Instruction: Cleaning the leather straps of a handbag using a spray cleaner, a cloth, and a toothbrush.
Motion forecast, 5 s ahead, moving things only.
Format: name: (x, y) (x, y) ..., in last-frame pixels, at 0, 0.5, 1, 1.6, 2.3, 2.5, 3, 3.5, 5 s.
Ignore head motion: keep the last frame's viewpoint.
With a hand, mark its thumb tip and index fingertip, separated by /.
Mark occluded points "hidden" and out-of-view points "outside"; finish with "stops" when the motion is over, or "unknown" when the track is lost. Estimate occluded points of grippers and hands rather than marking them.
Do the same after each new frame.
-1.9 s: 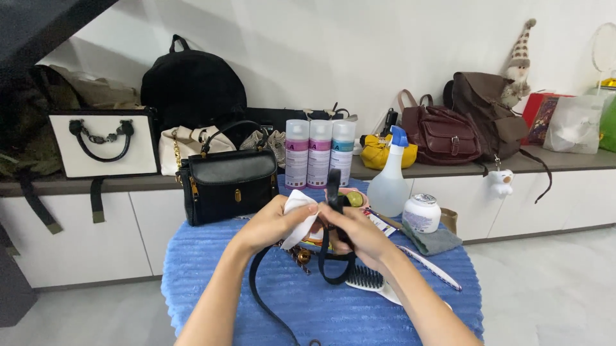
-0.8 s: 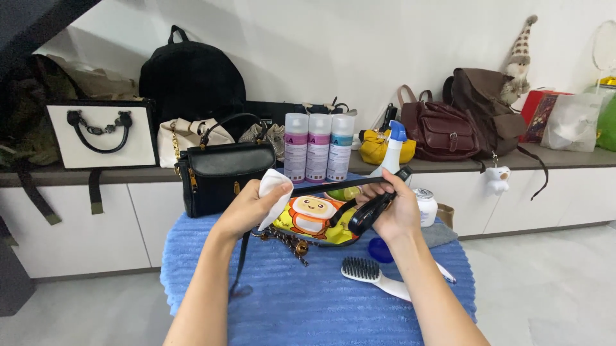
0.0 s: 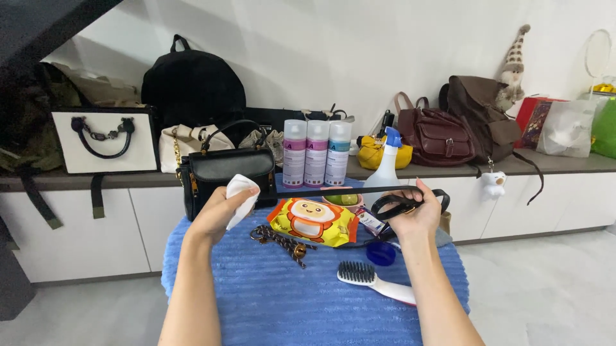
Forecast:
black leather strap: (361, 190) (361, 182) (360, 210) (352, 209) (356, 208) (362, 207) (375, 205) (363, 206) (358, 211)
white wet wipe: (242, 197) (239, 190) (291, 198) (273, 178) (295, 182) (290, 184) (237, 172) (314, 200) (295, 190)
left hand: (261, 190)/(250, 212) (254, 180)/(248, 193) (299, 189)/(301, 209) (269, 175)/(280, 186) (298, 191)/(299, 200) (300, 186)/(298, 199) (240, 164)/(251, 173) (324, 216)/(325, 215) (310, 191)/(305, 223)
right hand: (415, 181)/(421, 204) (416, 179)/(417, 198) (325, 203)/(340, 178) (327, 198)/(325, 209) (331, 199)/(323, 196) (342, 196)/(334, 193) (355, 188)/(349, 185) (335, 201)/(328, 206) (334, 189)/(328, 197)

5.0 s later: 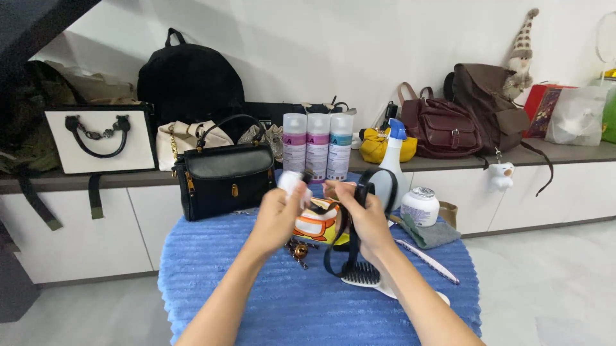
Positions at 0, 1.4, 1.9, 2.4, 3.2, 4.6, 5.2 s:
black leather strap: (358, 207) (327, 255) (268, 265) (277, 235) (283, 250) (292, 199) (283, 234)
white wet wipe: (293, 186) (217, 153) (272, 161) (268, 162) (308, 176) (261, 214) (270, 198)
left hand: (308, 186)/(303, 220) (228, 159)/(248, 165) (279, 174)/(294, 181) (279, 169)/(285, 179) (323, 179)/(312, 148) (248, 216)/(262, 223) (269, 201)/(270, 213)
right hand: (333, 184)/(327, 192) (320, 200)/(306, 221) (331, 168)/(312, 186) (344, 157)/(325, 162) (321, 161)/(321, 152) (373, 166)/(365, 168) (381, 157)/(355, 170)

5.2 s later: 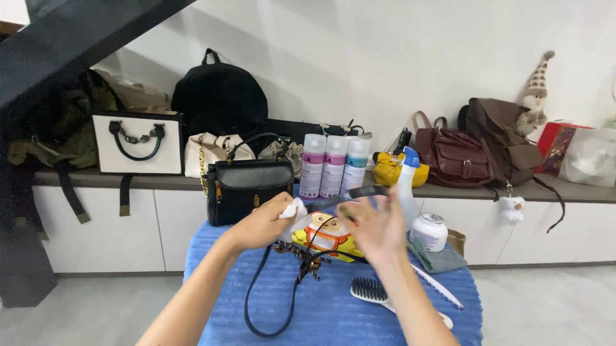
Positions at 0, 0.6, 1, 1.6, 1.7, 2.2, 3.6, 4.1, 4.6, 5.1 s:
black leather strap: (303, 245) (304, 268) (331, 228) (351, 229) (346, 230) (308, 255) (312, 269) (311, 269) (330, 256) (311, 256)
white wet wipe: (294, 211) (317, 223) (303, 241) (244, 224) (230, 220) (143, 259) outside outside hidden hidden
left hand: (292, 214)/(292, 225) (318, 222)/(320, 226) (300, 238)/(301, 251) (241, 225)/(245, 231) (226, 219)/(235, 228) (144, 263)/(155, 243) outside (59, 334)/(66, 335) (266, 282)/(265, 269) (271, 263)/(276, 258)
right hand: (399, 183)/(374, 192) (338, 209)/(318, 199) (383, 192)/(357, 213) (413, 193)/(394, 218) (407, 193)/(389, 218) (317, 232)/(332, 249) (319, 250)/(326, 265) (318, 249)/(324, 259) (346, 225)/(355, 237) (357, 232)/(363, 254)

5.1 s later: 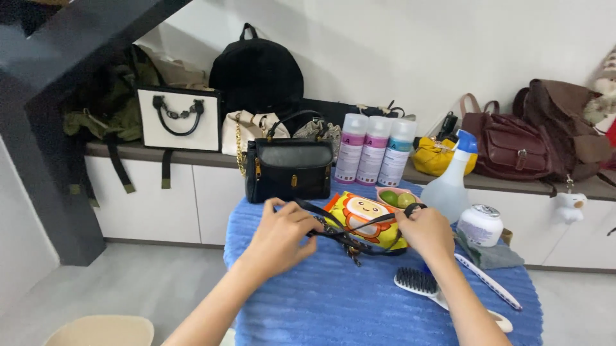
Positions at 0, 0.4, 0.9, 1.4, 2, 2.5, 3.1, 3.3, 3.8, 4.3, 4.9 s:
black leather strap: (351, 234) (330, 218) (339, 187) (340, 183) (325, 280) (334, 291) (367, 282) (379, 292) (386, 273) stops
white brush with black bristles: (435, 292) (435, 292) (435, 292) (435, 292) (435, 292) (441, 270) (446, 251) (448, 251) (448, 222) (414, 198) (416, 210)
left hand: (311, 238)/(316, 233) (309, 217)/(316, 216) (319, 184)/(324, 182) (307, 196)/(306, 193) (279, 247)/(284, 236) (365, 325)/(365, 244) (396, 311)/(423, 296) (418, 329)/(444, 327) (402, 245)/(389, 199) (331, 214)/(320, 205) (339, 183)/(336, 181)
right hand: (399, 214)/(405, 236) (354, 237)/(364, 198) (357, 223)/(357, 200) (395, 186)/(389, 170) (424, 314)/(411, 261) (465, 289)/(457, 281) (437, 273)/(445, 267) (443, 278)/(455, 271) (450, 251)/(450, 242) (407, 221)/(412, 217) (395, 226)/(407, 220)

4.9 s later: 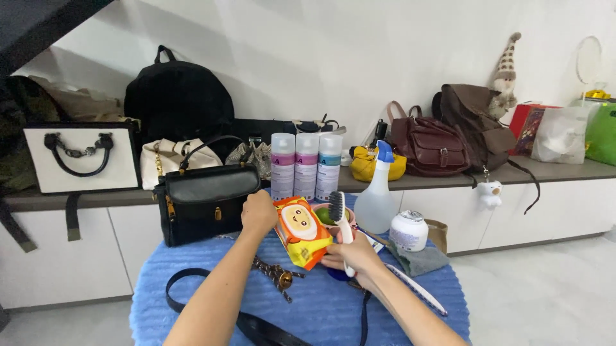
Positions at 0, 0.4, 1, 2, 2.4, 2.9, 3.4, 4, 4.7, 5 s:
black leather strap: (260, 327) (260, 327) (260, 327) (260, 327) (260, 327) outside (286, 323) (274, 319) (282, 327) (288, 331)
white brush with black bristles: (344, 229) (331, 233) (378, 203) (304, 249) stops
yellow wet wipes pack: (301, 231) (298, 225) (296, 214) stops
purple and white toothbrush: (414, 285) (414, 285) (414, 285) (414, 285) (395, 254) (391, 267) (407, 259) (362, 283) (387, 259) (394, 256)
left hand: (271, 208)/(268, 206) (311, 226)/(306, 201) (298, 233)/(308, 204) (289, 251)/(289, 239) (288, 217)/(293, 207) (331, 327)/(322, 322) (251, 306)/(256, 294) (230, 307)/(242, 292) (242, 300)/(265, 289) (256, 336)/(276, 306)
right hand: (325, 249)/(336, 241) (316, 250)/(322, 246) (373, 223)/(380, 210) (390, 262)/(396, 261) (399, 282)/(395, 265) (379, 280)/(381, 280) (401, 276)/(406, 269) (351, 316)/(356, 260) (383, 277)/(383, 263) (385, 272)/(385, 253)

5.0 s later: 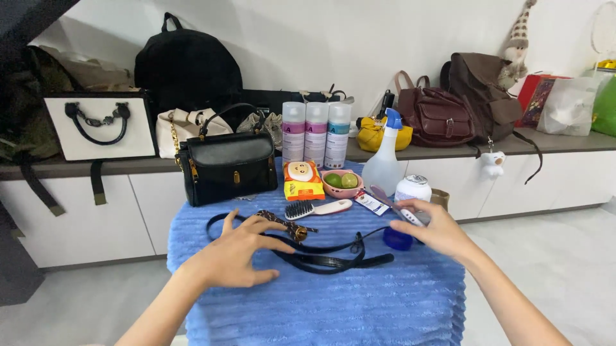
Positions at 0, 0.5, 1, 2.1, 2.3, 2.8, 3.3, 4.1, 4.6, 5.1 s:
black leather strap: (313, 258) (315, 256) (299, 255) (304, 244) (304, 249) (306, 248) (311, 250) (315, 248) (318, 243) (312, 230)
purple and white toothbrush: (399, 210) (370, 242) (363, 248) (362, 218) (342, 245) (335, 274) (350, 277) (389, 246) (398, 237) (391, 231)
left hand: (278, 275)/(294, 252) (295, 260)/(292, 254) (289, 261)/(288, 249) (276, 245)/(269, 242) (263, 247)/(272, 250) (278, 271)/(281, 255) (279, 281)/(282, 275) (280, 286)/(284, 274) (262, 246)/(267, 232) (265, 233)/(270, 226)
right hand: (391, 225)/(391, 209) (370, 258)/(367, 235) (361, 258)/(363, 244) (372, 247)/(359, 211) (356, 260)/(342, 237) (354, 277)/(335, 271) (377, 286)/(351, 278) (391, 273)/(383, 240) (399, 253)/(403, 248) (385, 243)/(382, 227)

